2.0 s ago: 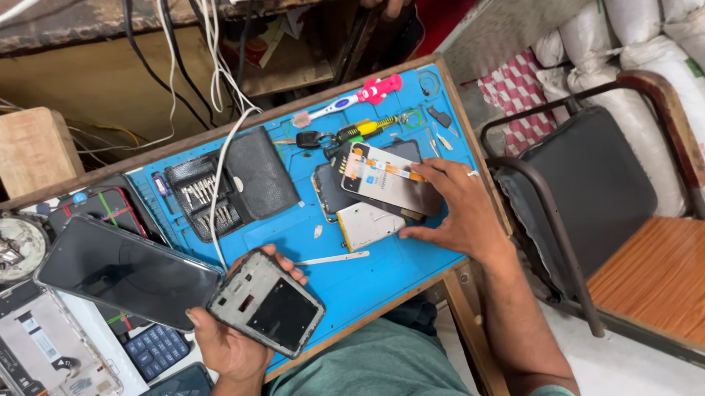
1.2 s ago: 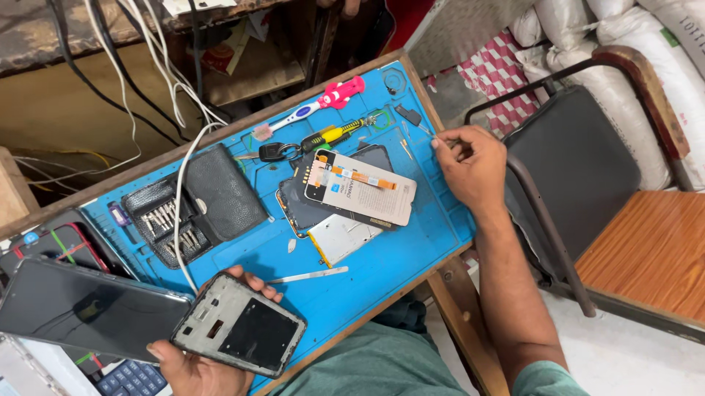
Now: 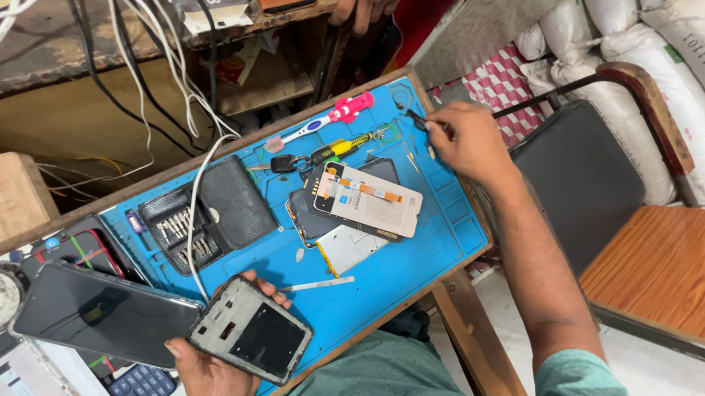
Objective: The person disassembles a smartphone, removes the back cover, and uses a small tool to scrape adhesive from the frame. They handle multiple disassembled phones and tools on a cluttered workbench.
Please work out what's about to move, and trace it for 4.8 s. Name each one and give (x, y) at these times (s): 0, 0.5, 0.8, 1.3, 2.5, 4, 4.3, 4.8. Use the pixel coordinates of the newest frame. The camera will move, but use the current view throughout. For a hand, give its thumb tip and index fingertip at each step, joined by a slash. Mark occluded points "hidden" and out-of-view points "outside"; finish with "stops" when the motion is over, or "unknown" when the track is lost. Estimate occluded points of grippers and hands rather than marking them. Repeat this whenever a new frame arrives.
grey and black phone frame: (251, 330) (251, 330) (253, 330) (252, 329) (253, 325) (255, 320) (257, 316) (252, 312)
yellow and black screwdriver: (342, 146) (342, 146) (342, 146) (342, 146) (342, 146) (361, 132) stops
small flat grey plate: hidden hidden hidden hidden hidden (324, 148) (321, 144) (306, 129)
left hand: (164, 339)/(249, 276) (167, 338)/(250, 275) (170, 337)/(252, 275) (171, 334)/(252, 275) (171, 326)/(256, 268) (177, 318)/(257, 266) (180, 314)/(260, 264) (174, 309)/(256, 257)
right hand: (428, 126)/(427, 118) (428, 127)/(424, 126) (428, 132)/(423, 129) (428, 142)/(425, 126) (421, 133)/(418, 117) (354, 145)/(342, 125) (325, 146)/(324, 135) (309, 147)/(317, 125)

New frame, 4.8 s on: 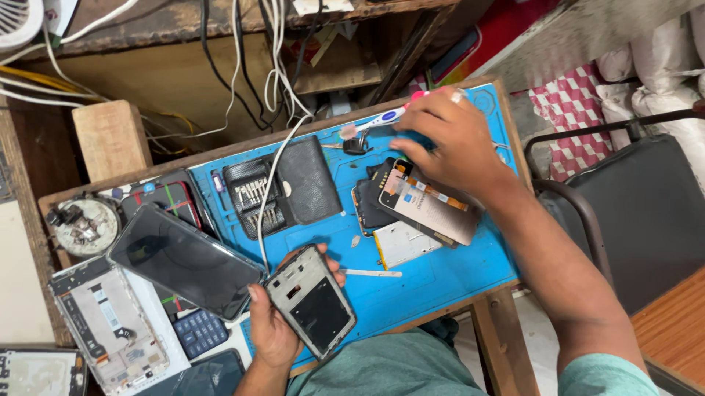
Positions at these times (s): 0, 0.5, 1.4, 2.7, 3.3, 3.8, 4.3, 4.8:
grey and black phone frame: (310, 301) (301, 296) (300, 304) (292, 309) (291, 311) (293, 312) (296, 316) (298, 316)
display panel with orange flex cable: (430, 202) (417, 201) (422, 229) (415, 228) (423, 225) (403, 267) (403, 272) (411, 228)
black phone screen panel: (379, 186) (373, 191) (374, 216) (369, 225) (377, 218) (400, 224) (400, 224) (366, 233)
dark opened phone body: (371, 206) (371, 206) (371, 206) (371, 206) (371, 206) (371, 206) (371, 206) (365, 248)
left hand: (244, 285)/(317, 249) (238, 281)/(312, 246) (236, 289)/(310, 251) (230, 294)/(304, 254) (229, 295)/(304, 255) (230, 297)/(306, 257) (232, 304)/(307, 261) (235, 300)/(309, 259)
right hand: (390, 152)/(403, 132) (400, 236)/(397, 164) (404, 167)/(402, 162) (431, 269)/(414, 210) (450, 257)/(428, 204) (424, 294)/(400, 253) (431, 299)/(400, 258) (434, 254)/(415, 215)

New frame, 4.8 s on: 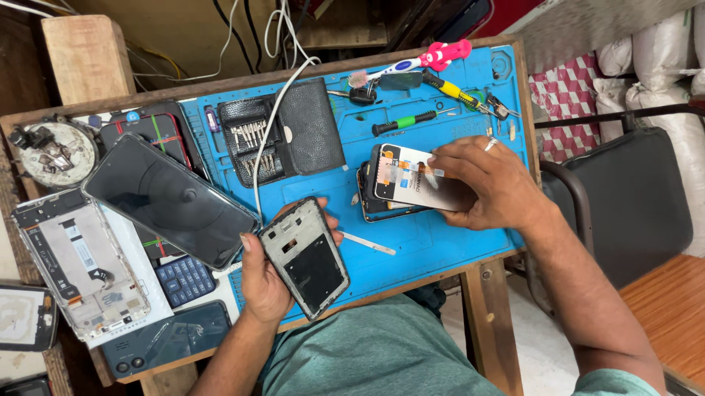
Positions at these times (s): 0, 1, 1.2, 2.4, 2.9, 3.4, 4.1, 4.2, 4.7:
grey and black phone frame: (304, 257) (300, 250) (300, 252) (291, 272) (289, 275) (305, 269) (296, 252) stops
display panel with orange flex cable: (426, 178) (455, 187) (448, 192) (473, 196) stops
black phone screen panel: (377, 183) (418, 175) (409, 178) (445, 178) (445, 178) hidden hidden hidden hidden
dark opened phone body: (374, 198) (413, 178) (403, 185) (448, 149) stops
left hand: (239, 234)/(317, 202) (230, 230)/(312, 197) (233, 235)/(311, 202) (194, 284)/(288, 221) (191, 281)/(291, 222) (224, 261)/(312, 215) (219, 234)/(306, 200) (219, 229)/(306, 198) (227, 228)/(312, 198)
right hand: (446, 209)/(433, 164) (443, 219)/(468, 164) (440, 230)/(460, 170) (398, 265)/(417, 215) (381, 259)/(382, 250) (447, 134)/(450, 128) (438, 88)/(437, 80) (434, 86)/(428, 77) (404, 130)/(399, 113)

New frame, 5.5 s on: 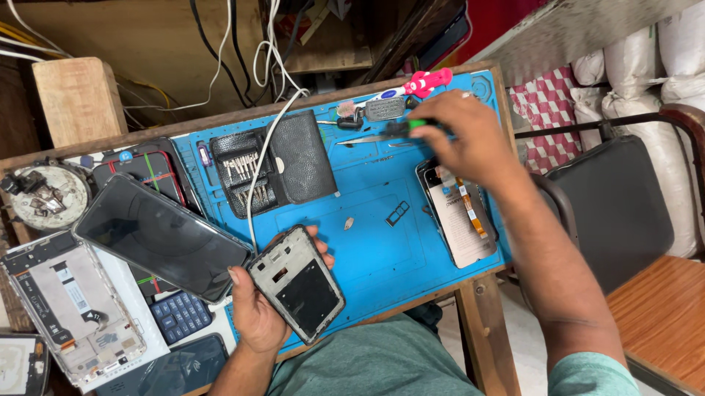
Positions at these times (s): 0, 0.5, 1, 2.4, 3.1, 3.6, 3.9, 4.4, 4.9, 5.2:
grey and black phone frame: (295, 284) (300, 287) (302, 288) (303, 296) (290, 283) (292, 280) (295, 268) (304, 273) (311, 270) (311, 272)
thin metal scraping tool: hidden hidden hidden hidden (367, 250) hidden hidden hidden (330, 231) (328, 231)
green and black screwdriver: (416, 126) (402, 119) (402, 128) (400, 136) stops
left hand: (224, 268)/(306, 231) (235, 269)/(312, 233) (236, 269)/(313, 233) (239, 274)/(314, 238) (219, 283)/(286, 230) (213, 273)/(290, 224) (224, 253)/(289, 209) (225, 259)/(302, 217) (234, 259)/(311, 217) (238, 252)/(311, 219)
right hand: (410, 132)/(413, 117) (413, 149)/(403, 142) (411, 152)/(403, 142) (407, 165)/(409, 157) (375, 272)/(365, 257) (377, 267)/(369, 259) (395, 252)/(393, 249) (277, 268)/(273, 261) (279, 274)/(277, 265) (276, 276)/(275, 268)

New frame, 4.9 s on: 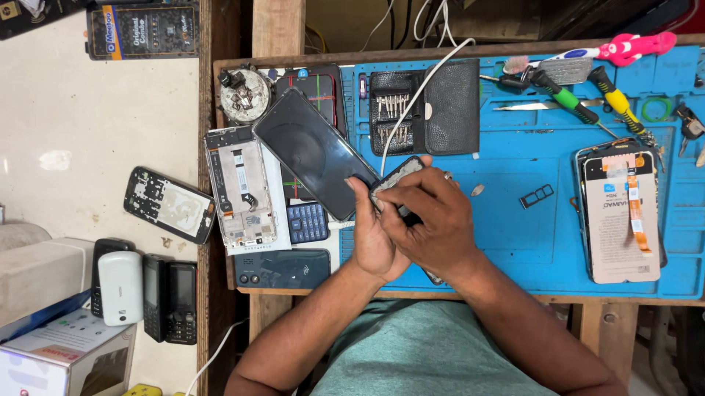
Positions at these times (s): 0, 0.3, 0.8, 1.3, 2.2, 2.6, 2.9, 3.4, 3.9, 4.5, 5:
grey and black phone frame: (412, 215) (412, 216) (406, 216) (405, 217) (405, 221) (402, 218) (408, 224) stops
thin metal scraping tool: (447, 176) (445, 175) hidden hidden hidden (466, 163) (465, 187) hidden hidden hidden hidden
left hand: (345, 180)/(428, 162) (350, 175)/(428, 163) (358, 178)/(423, 167) (356, 181)/(421, 169) (354, 180)/(413, 172) (353, 181)/(409, 169) (358, 180)/(423, 173) (359, 180)/(419, 170) (359, 184)/(415, 176) stops
right hand: (383, 204)/(385, 193) (379, 205)/(383, 196) (374, 199)/(378, 190) (376, 196)/(382, 190) (408, 169)/(409, 161) (398, 172)/(404, 167) (379, 189)/(387, 183) (406, 177)/(411, 169) (404, 180)/(410, 173) (405, 185)/(411, 182) (401, 183)/(408, 180)

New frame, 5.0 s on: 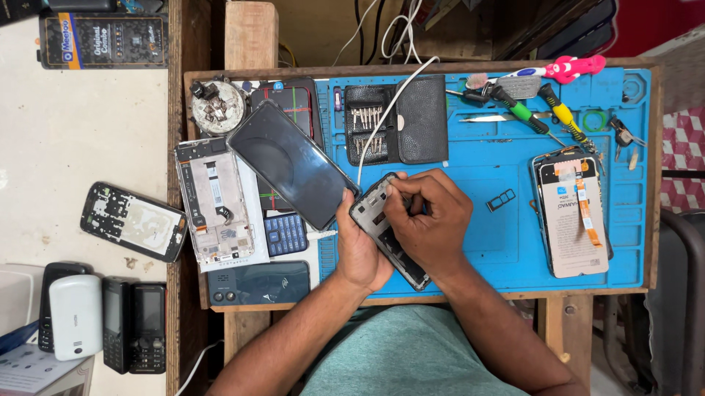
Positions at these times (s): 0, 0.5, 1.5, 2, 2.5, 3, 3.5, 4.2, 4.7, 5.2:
thin metal scraping tool: hidden (442, 183) (445, 190) (446, 194) (445, 194) (444, 194) hidden hidden hidden (444, 199)
right hand: (390, 187)/(396, 183) (378, 195)/(386, 189) (382, 190)/(389, 189) (374, 195)/(380, 190) (375, 192)/(381, 188) (367, 199)/(374, 195) (358, 213)/(367, 211) (375, 196)/(383, 195) (376, 197)/(384, 194) (368, 199)/(378, 196)

